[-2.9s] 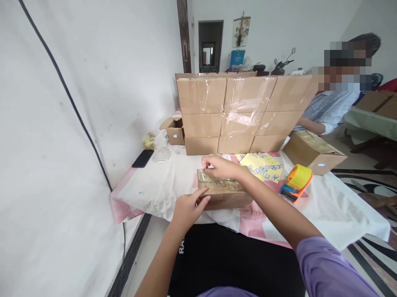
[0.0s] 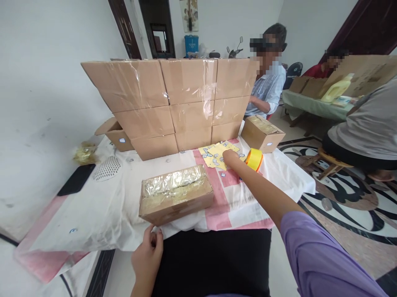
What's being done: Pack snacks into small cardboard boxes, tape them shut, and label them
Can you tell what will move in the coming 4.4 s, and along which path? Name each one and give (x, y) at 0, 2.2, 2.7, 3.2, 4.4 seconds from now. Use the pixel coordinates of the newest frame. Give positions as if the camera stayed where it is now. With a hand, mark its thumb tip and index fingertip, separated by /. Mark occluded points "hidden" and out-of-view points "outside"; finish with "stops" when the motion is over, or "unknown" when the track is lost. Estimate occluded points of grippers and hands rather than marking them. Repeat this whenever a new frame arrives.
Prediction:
small taped cardboard box: (176, 194) (176, 194) (176, 194) (179, 189) (171, 187)
small blue and white label sticker: hidden hidden hidden (238, 173) (202, 190)

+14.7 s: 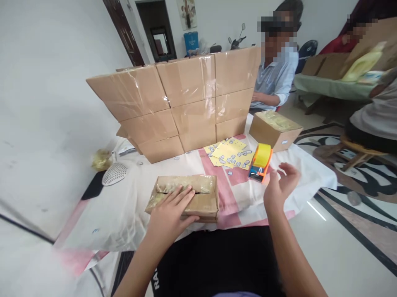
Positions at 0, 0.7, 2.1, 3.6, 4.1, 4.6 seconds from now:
small taped cardboard box: (185, 198) (181, 191) (180, 191) (176, 189) stops
orange tape dispenser with yellow tape: (261, 163) (260, 168) (258, 175) (240, 184) (238, 185) (237, 185)
left hand: (197, 213)/(196, 191) (195, 191)/(189, 179) (199, 196)/(197, 185) (241, 196)/(241, 197) (238, 197)/(240, 195) (237, 194)/(239, 196)
right hand: (272, 169)/(284, 164) (263, 158)/(258, 160) (262, 162)/(255, 164) (244, 176)/(240, 176) (237, 180)/(235, 176) (233, 181)/(233, 177)

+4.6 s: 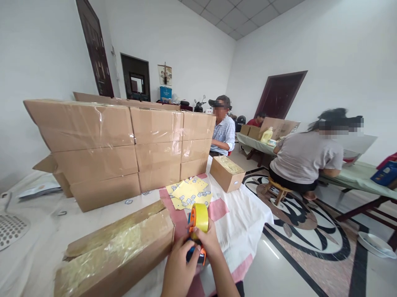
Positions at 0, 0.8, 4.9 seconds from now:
orange tape dispenser with yellow tape: (198, 232) (199, 232) (227, 220)
left hand: (197, 245)/(200, 247) (196, 241)/(200, 243) outside
right hand: (193, 227)/(194, 223) (194, 223)/(198, 219) (230, 200)/(223, 204)

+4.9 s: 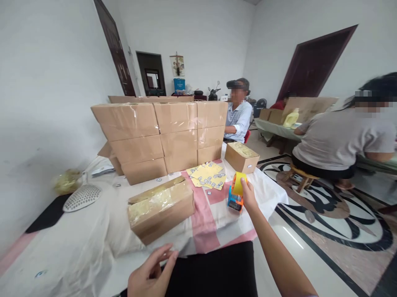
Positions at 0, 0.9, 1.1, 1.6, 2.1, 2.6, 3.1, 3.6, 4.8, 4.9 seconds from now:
small taped cardboard box: (161, 209) (161, 209) (161, 209) (161, 209) (163, 208) (159, 212) (160, 211) (159, 211) (154, 214) (155, 214)
strip of clear tape: hidden (174, 232) (169, 244) (172, 183) (172, 189) hidden hidden hidden hidden hidden
left hand: (176, 253)/(170, 249) (173, 230)/(176, 229) (166, 238)/(160, 218) (155, 226)/(151, 211) (180, 214)/(174, 200) (179, 213)/(172, 200) (179, 211)/(173, 201) (180, 207)/(175, 198) (180, 214)/(172, 201) (180, 215)/(172, 201)
right hand: (240, 177)/(235, 182) (178, 226)/(175, 233) (180, 237)/(172, 243) (171, 182)/(172, 184) (169, 190)/(173, 189) (165, 192)/(175, 188) (167, 191)/(174, 183) (168, 190)/(174, 185) unknown

